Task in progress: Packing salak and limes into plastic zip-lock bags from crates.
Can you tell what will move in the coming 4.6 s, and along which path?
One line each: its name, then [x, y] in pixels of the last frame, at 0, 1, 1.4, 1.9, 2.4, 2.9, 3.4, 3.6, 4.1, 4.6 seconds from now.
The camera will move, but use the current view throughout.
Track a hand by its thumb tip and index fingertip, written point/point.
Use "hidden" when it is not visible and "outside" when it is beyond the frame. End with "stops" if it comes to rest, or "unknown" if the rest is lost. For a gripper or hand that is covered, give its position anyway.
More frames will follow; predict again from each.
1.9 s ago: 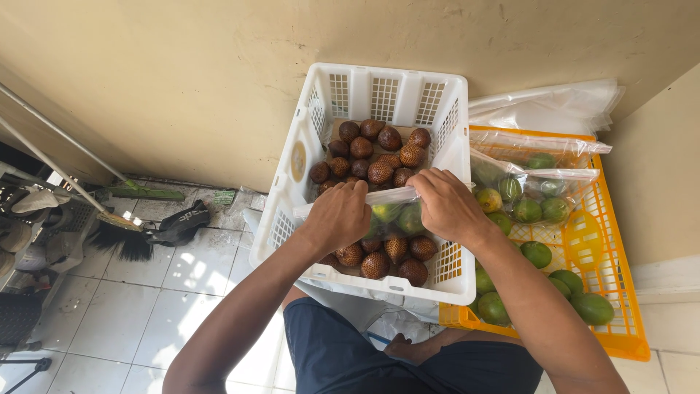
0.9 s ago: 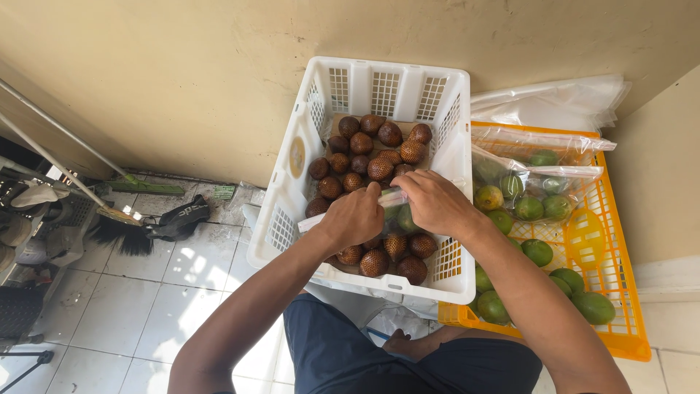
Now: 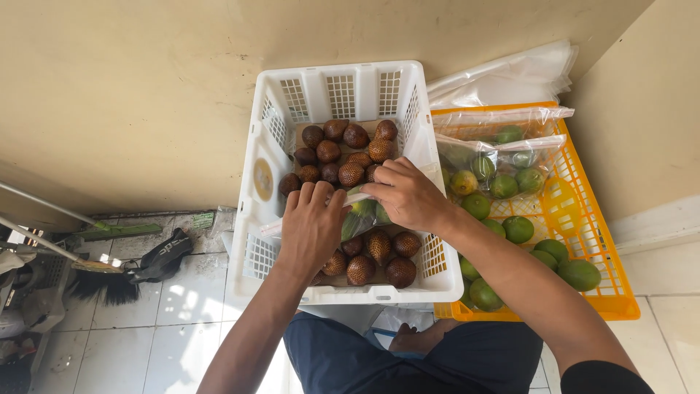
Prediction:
zip-lock bag filled with limes: [361, 213] [533, 145] [527, 162] [506, 166] [502, 171] [517, 194] [517, 200] [516, 198] [510, 200] [506, 200]
green limes: [476, 206] hidden hidden [488, 238] [517, 220] [504, 207] [496, 237] [476, 237] stops
left hand: [351, 205]/[340, 198] [486, 221]/[480, 221] [485, 238]/[491, 215] [474, 253]/[500, 229] [505, 251]/[530, 217] [506, 235]/[512, 201] [483, 246]/[497, 217] [492, 250]/[495, 219] [489, 209]/[487, 208] [482, 192]/[476, 182]
right hand: [367, 189]/[366, 193] [570, 122]/[562, 128] [553, 134]/[549, 145] [533, 147]/[532, 156] [531, 161]/[532, 170] [526, 176]/[523, 184] [514, 174]/[507, 181] [513, 178]/[505, 181] [516, 185]/[509, 177] [498, 191]/[497, 184]

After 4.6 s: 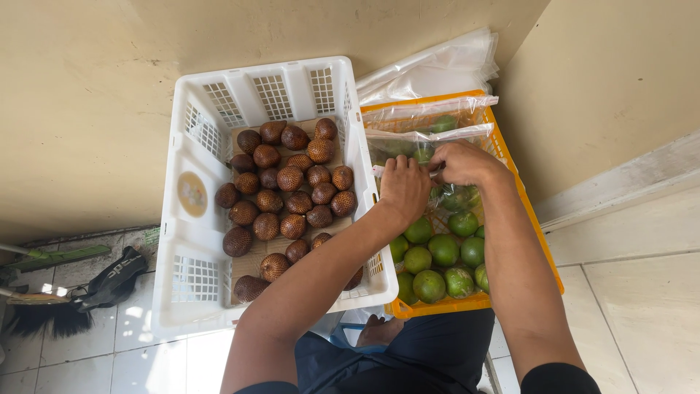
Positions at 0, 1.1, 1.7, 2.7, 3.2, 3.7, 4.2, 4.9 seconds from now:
zip-lock bag filled with limes: [442, 192] [438, 190] [443, 193] [433, 192] [430, 191] [424, 191] stops
left hand: [421, 185]/[415, 175] [375, 147]/[375, 137] [271, 169]/[270, 166] [287, 182]/[285, 176] [284, 184]/[283, 177] [281, 205]/[284, 196] [282, 207]/[286, 199] [286, 200]/[288, 188]
right hand: [434, 183]/[433, 176] [432, 145]/[428, 141] [379, 191]/[374, 192] [426, 188]/[423, 173] [422, 176]/[420, 164] [427, 135]/[423, 134] [453, 114]/[449, 108] [483, 64]/[490, 58]

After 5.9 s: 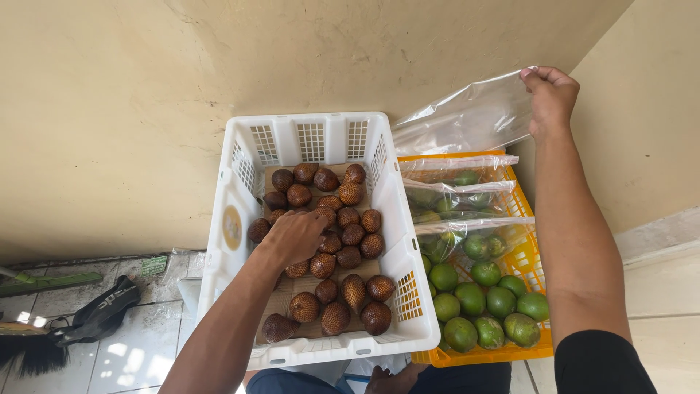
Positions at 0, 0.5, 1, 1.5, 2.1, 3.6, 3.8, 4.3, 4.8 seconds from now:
empty clear zip-lock bag: [465, 115] [413, 122] [338, 165] [347, 174] [333, 183] [355, 178] [358, 178] [352, 186] [358, 186]
left hand: [319, 236]/[317, 228] [348, 217]/[292, 155] [296, 198]/[295, 159] [289, 183]/[296, 172] [377, 258]/[364, 218] [329, 206]/[335, 204] [307, 199]/[320, 196] [307, 198]/[307, 187] [321, 220]/[319, 195]
right hand: [526, 74]/[529, 73] [456, 83]/[468, 84] [358, 164]/[365, 126] [405, 180]/[401, 181] [394, 196]/[379, 220] [418, 178]/[416, 179] [418, 181]/[418, 180] [388, 198]/[411, 171] [443, 168]/[441, 168]

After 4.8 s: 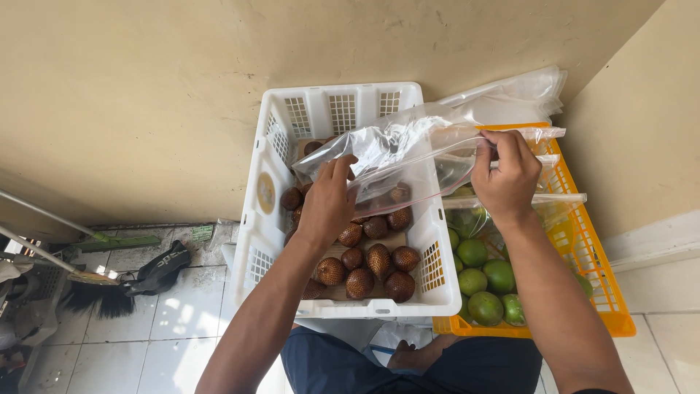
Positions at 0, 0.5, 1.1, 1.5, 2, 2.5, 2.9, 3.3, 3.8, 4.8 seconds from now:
empty clear zip-lock bag: [394, 155] [398, 139] [415, 148] [415, 160] [422, 169] [417, 164] [412, 162] [402, 150] [398, 156] [393, 158]
left hand: [354, 184]/[353, 158] [318, 154]/[304, 150] [352, 172]/[350, 172] [350, 165]/[358, 183] [336, 168]/[334, 196] [358, 181]/[333, 149] [337, 178]/[329, 155] [309, 149]/[299, 141] [319, 158]/[314, 144] [303, 158]/[297, 159]
right hand: [484, 134]/[483, 134] [481, 129]/[499, 142] [505, 134]/[508, 128] [498, 129]/[502, 147] [509, 129]/[521, 158] [514, 136]/[520, 154] [493, 161]/[491, 124] [495, 132]/[495, 127] [476, 138]/[483, 139] [468, 144]/[483, 170]

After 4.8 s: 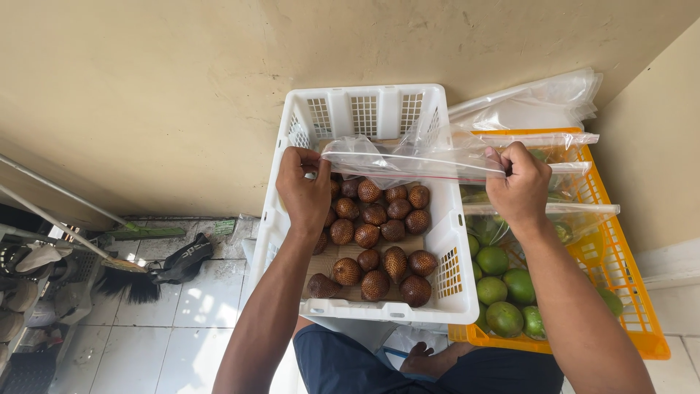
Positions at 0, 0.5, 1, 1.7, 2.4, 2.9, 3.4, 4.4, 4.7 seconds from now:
empty clear zip-lock bag: [410, 160] [409, 167] [409, 161] [415, 149] [411, 156] [422, 165] [414, 172] [431, 161] [420, 157]
left hand: [321, 157]/[315, 158] [332, 159]/[338, 149] [330, 160]/[326, 163] [322, 163]/[315, 171] [316, 159]/[309, 158] [372, 177]/[375, 164] [364, 169]/[371, 169] [378, 189]/[367, 157] [334, 168]/[337, 154]
right hand: [488, 147]/[504, 174] [477, 154]/[494, 179] [482, 155]/[499, 179] [508, 143]/[524, 141] [483, 173]/[506, 152] [488, 157]/[493, 157] [457, 177]/[472, 161] [486, 153]/[468, 180] [501, 145]/[497, 146]

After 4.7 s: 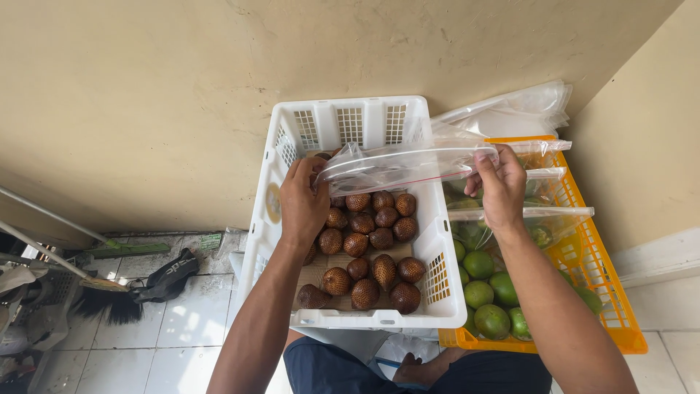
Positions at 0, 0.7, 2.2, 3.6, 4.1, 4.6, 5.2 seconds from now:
empty clear zip-lock bag: [405, 165] [369, 192] [414, 171] [400, 163] [405, 167] [411, 175] [399, 168]
left hand: [322, 177]/[325, 164] [295, 180]/[298, 165] [344, 180]/[344, 180] [312, 165]/[308, 152] [324, 175]/[323, 169] [321, 170]/[321, 174] [307, 180]/[304, 165]
right hand: [482, 153]/[478, 154] [435, 228]/[439, 221] [492, 151]/[495, 151] [491, 159]/[491, 151] [496, 155]/[500, 143] [498, 145]/[504, 167] [476, 155]/[486, 142]

